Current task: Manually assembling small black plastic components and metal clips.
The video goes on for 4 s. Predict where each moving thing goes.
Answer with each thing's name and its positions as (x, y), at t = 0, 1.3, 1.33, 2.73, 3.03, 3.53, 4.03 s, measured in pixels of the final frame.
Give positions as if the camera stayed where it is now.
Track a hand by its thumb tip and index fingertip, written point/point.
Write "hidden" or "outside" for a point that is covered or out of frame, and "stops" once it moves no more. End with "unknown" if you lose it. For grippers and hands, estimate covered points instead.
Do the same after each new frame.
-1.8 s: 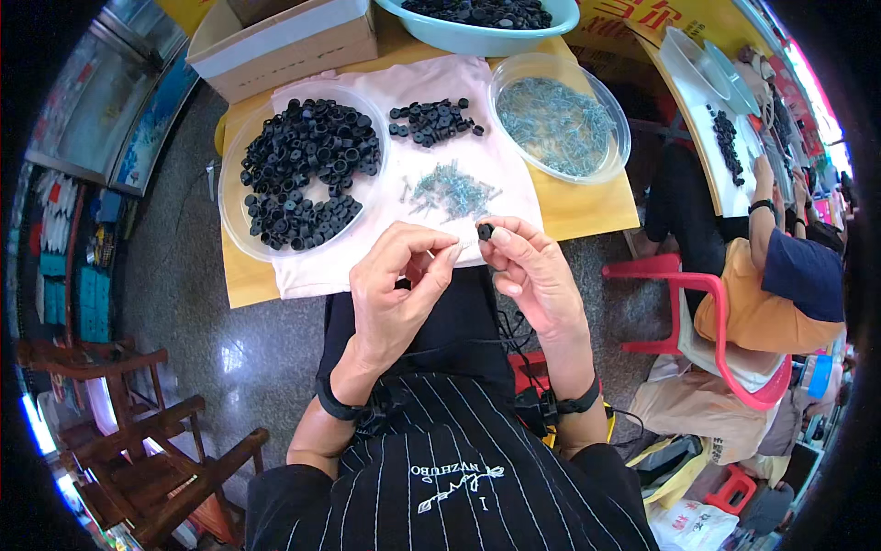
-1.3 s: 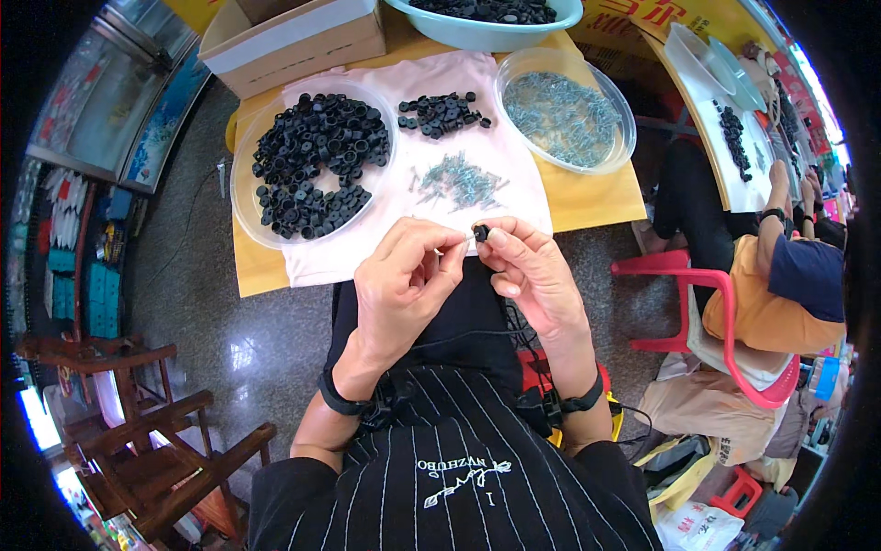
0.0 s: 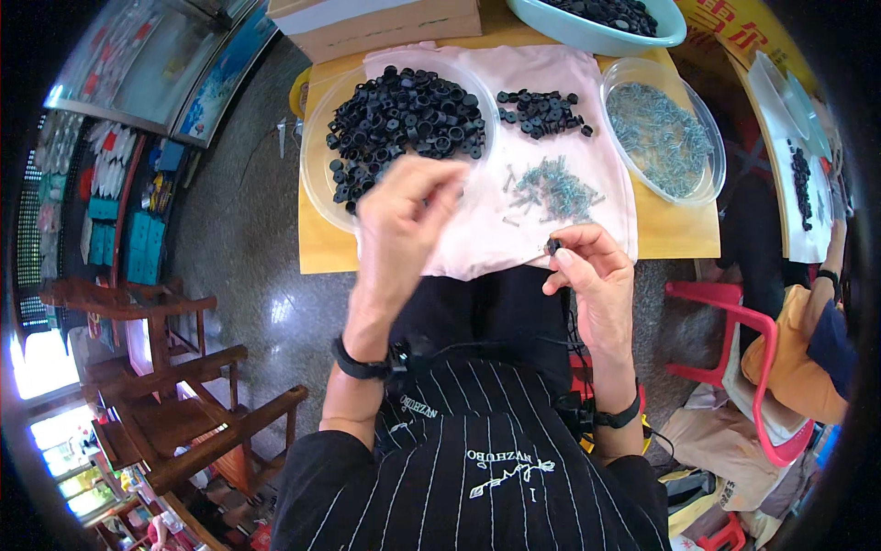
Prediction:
small black plastic insert: (553, 247) (569, 260) (570, 261) (556, 250) (551, 240) (554, 243) hidden
small metal spring: (542, 252) (558, 264) (561, 265) hidden hidden hidden hidden
black plastic cap: hidden (532, 269) (535, 271) (541, 255) (540, 246) (550, 242) (634, 36)
left hand: (459, 191)/(461, 173) (520, 286)/(524, 250) (524, 289)/(528, 252) (535, 272)/(536, 243) (534, 260)/(532, 236) (543, 260)/(539, 241) (422, 176)/(416, 167)
right hand: (559, 256)/(556, 236) (587, 272)/(569, 245) (589, 273)/(569, 246) (563, 264)/(560, 243) (541, 269)/(558, 232) (549, 257)/(561, 233) (637, 53)/(638, 31)

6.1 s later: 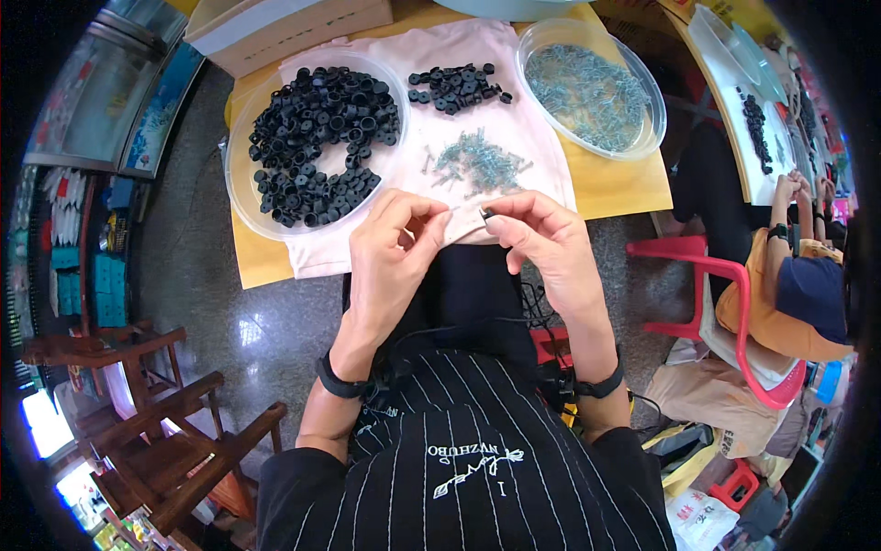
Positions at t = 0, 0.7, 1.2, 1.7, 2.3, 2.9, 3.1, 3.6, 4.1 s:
small black plastic insert: (489, 215) (486, 229) (483, 232) (477, 206) (467, 215) (456, 215) (464, 218) (500, 211) (499, 225)
small metal spring: hidden (474, 238) (475, 238) (467, 230) (457, 221) (446, 221) (453, 223) (485, 211) (486, 225)
black plastic cap: hidden hidden hidden hidden hidden hidden (354, 168) (465, 215) (468, 222)
left hand: (436, 218)/(435, 212) (461, 247)/(459, 241) (459, 241)/(462, 233) (352, 168)/(344, 153) (354, 174)/(346, 157) (338, 175)/(339, 150) (354, 186)/(353, 159) (454, 232)/(451, 196) (455, 238)/(452, 204)
right hand: (497, 225)/(490, 208) (502, 233)/(483, 222) (495, 241)/(485, 224) (490, 213)/(482, 199) (472, 230)/(468, 207) (462, 229)/(460, 209) (468, 233)/(466, 210) (513, 223)/(501, 195) (508, 243)/(506, 209)

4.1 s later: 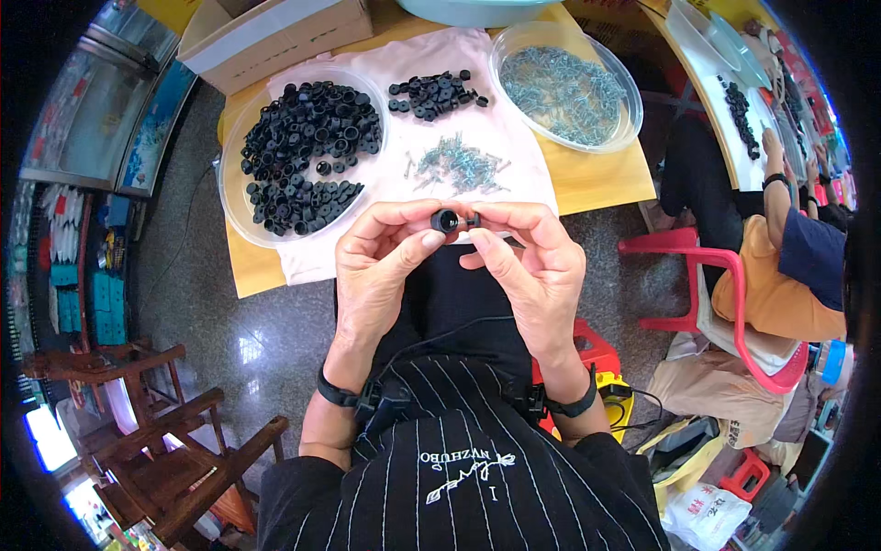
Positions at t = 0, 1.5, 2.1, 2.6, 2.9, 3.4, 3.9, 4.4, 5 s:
black plastic cap: (445, 220) (459, 226) (465, 237) (470, 83) hidden hidden hidden hidden hidden
small black plastic insert: hidden hidden hidden hidden hidden (351, 165) (463, 228) (474, 219) (472, 216)
left hand: (433, 236)/(429, 205) (452, 244)/(448, 223) (458, 251)/(455, 233) (330, 186)/(331, 176) (338, 177)/(332, 167) (350, 182)/(345, 166) (435, 231)/(438, 204) (412, 194)/(410, 190) (435, 217)/(436, 189)
right hand: (483, 237)/(479, 206) (467, 243)/(472, 208) (470, 250)/(475, 228) (475, 97)/(476, 76) outside (447, 183)/(442, 165) (477, 232)/(465, 219) (479, 229)/(483, 217) (488, 223)/(471, 206)

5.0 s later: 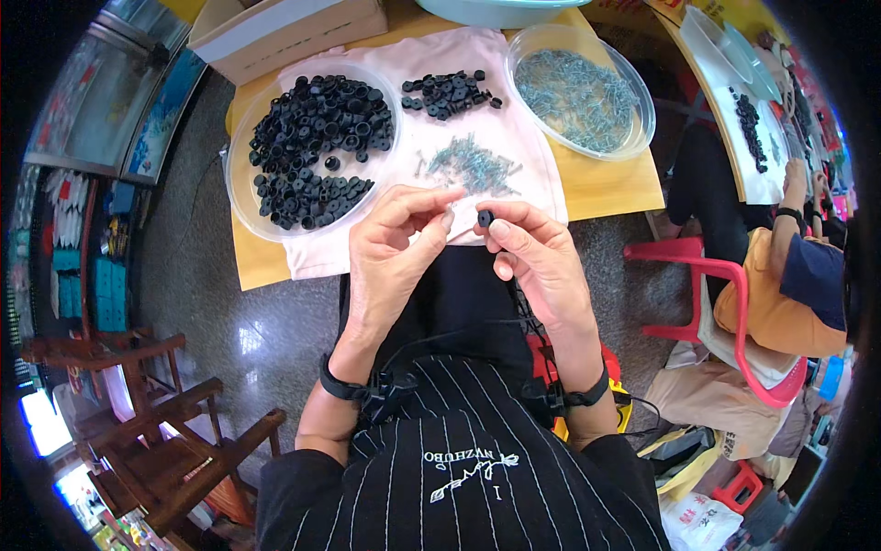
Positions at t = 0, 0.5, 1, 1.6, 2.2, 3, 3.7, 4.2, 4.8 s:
small black plastic insert: (485, 218) (468, 224) (462, 229) (458, 226) (462, 220) (459, 207) (499, 242) (508, 222) (482, 232)
small metal spring: (449, 209) (452, 222) (449, 230) (446, 228) (451, 223) (447, 212) (483, 244) (496, 222) (472, 231)
black plastic cap: hidden hidden hidden hidden hidden (380, 171) (461, 238) (468, 236) (458, 232)
left hand: (447, 217)/(449, 189) (442, 233)/(441, 212) (438, 238)/(436, 222) (437, 237)/(435, 224) (432, 232)/(430, 208) (378, 187)/(370, 167) (456, 256)/(452, 216) (461, 256)/(458, 220) (447, 250)/(442, 214)
right hand: (500, 226)/(484, 207) (485, 232)/(466, 215) (479, 234)/(461, 220) (474, 235)/(458, 219) (475, 229)/(465, 210) (467, 223)/(462, 198) (511, 257)/(502, 224) (526, 234)/(508, 209) (491, 251)/(491, 222)

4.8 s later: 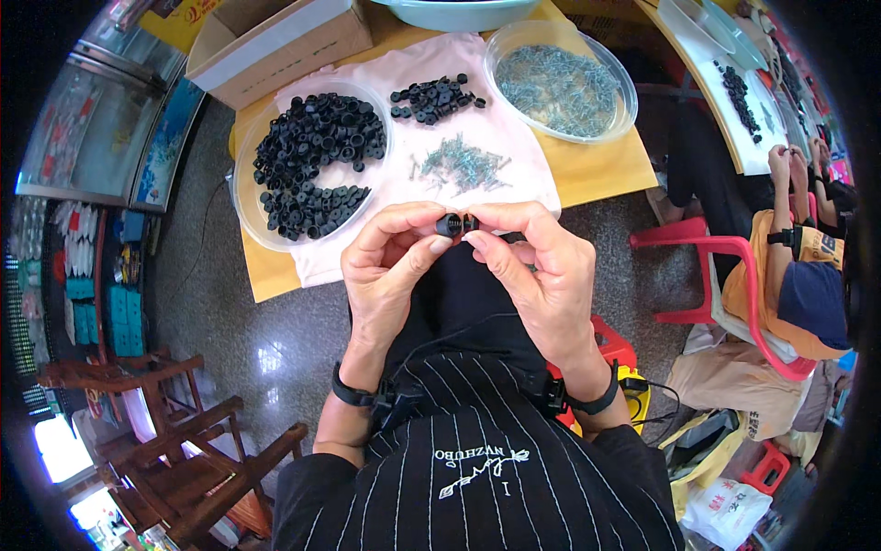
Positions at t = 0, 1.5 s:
left hand: (440, 244)/(432, 211) (458, 236)/(449, 215)

